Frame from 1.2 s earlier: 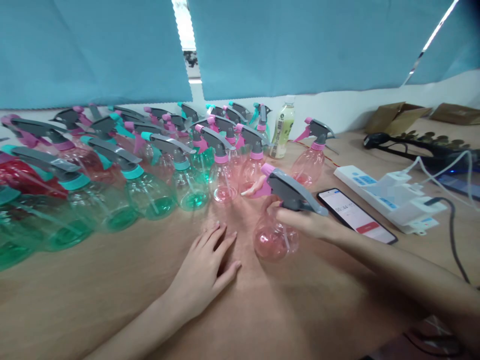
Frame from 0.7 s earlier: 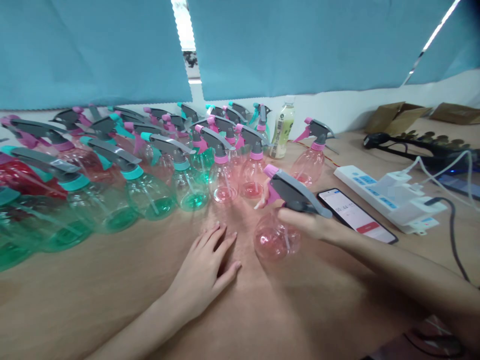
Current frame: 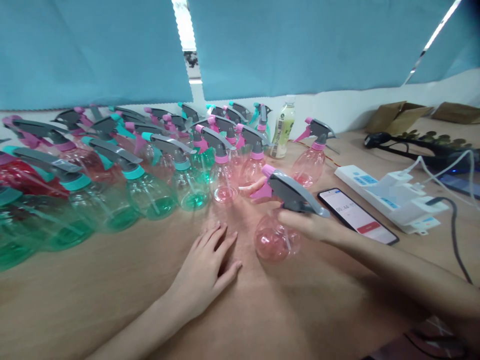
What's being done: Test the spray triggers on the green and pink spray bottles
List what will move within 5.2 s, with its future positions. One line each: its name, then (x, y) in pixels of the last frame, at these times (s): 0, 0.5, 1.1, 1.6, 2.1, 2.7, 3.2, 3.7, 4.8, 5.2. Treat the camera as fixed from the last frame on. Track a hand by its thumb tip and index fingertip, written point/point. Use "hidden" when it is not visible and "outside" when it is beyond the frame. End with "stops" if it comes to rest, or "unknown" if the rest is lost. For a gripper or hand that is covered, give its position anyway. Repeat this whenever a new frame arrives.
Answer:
pink spray bottle: (279, 224) (278, 224) (278, 224) (278, 224) (278, 224) (279, 225) (279, 226) (277, 227) (288, 215) (293, 189)
left hand: (238, 261)/(237, 236) (238, 261)/(237, 236) (239, 262)/(237, 236) (238, 261)/(237, 236) (238, 262)/(237, 236) (238, 262)/(237, 236) (238, 261)/(237, 236) (238, 262)/(237, 236) (287, 249)/(270, 206) (283, 218)/(272, 193)
right hand: (273, 212)/(255, 205) (277, 214)/(250, 193) (276, 214)/(262, 210) (274, 215)/(269, 215) (274, 215)/(272, 216) (278, 214)/(270, 207) (275, 214)/(259, 206) (270, 215)/(248, 202) (285, 219)/(275, 182) (299, 187)/(297, 173)

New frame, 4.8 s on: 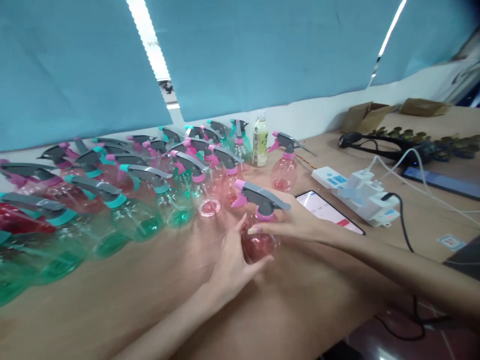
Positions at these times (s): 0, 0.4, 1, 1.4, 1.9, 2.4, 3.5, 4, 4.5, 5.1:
pink spray bottle: (260, 228) (268, 200) (257, 174) stops
pink spray bottle: (285, 167) (285, 167) (285, 167) (285, 167) (283, 168) (304, 171) (212, 276) (210, 274) (210, 266) (211, 259)
left hand: (266, 257)/(248, 219) (264, 227)/(253, 204) (255, 231)/(256, 216) (259, 227)/(259, 213) (271, 218)/(273, 205) (278, 221)/(276, 205) (223, 319)/(214, 261) (200, 299)/(197, 260) stops
right hand: (252, 234)/(244, 200) (270, 200)/(270, 185) (256, 174)/(262, 170) (278, 168)/(282, 166) (278, 156)/(281, 153) (301, 162)/(299, 163) (196, 277)/(176, 262) (207, 264)/(193, 258) unknown

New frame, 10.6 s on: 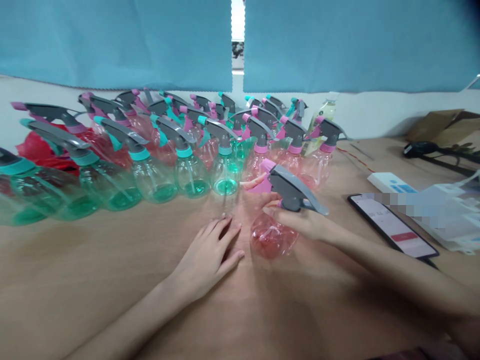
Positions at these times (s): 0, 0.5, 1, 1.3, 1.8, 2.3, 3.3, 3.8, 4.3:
right hand: (270, 213)/(255, 196) (276, 214)/(279, 215) unknown

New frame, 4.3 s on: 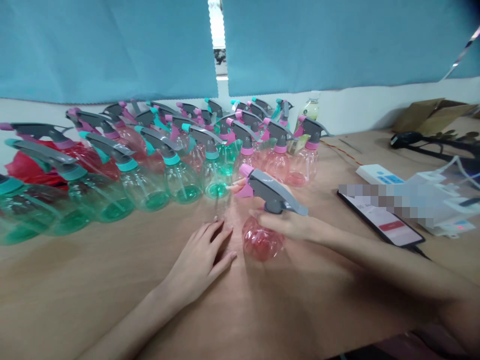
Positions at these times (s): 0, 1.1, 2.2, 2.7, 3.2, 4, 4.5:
pink spray bottle: hidden (266, 221) (265, 219) hidden hidden (261, 204) (262, 195)

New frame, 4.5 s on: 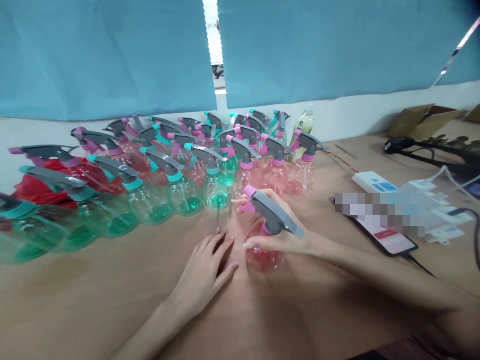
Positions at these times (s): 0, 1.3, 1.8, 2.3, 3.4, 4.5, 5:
pink spray bottle: (265, 238) hidden hidden (337, 160) (308, 209) stops
left hand: (234, 262)/(236, 243) (300, 237)/(300, 223) (305, 228)/(305, 215) (304, 228)/(304, 216) (107, 315)/(113, 290) unknown

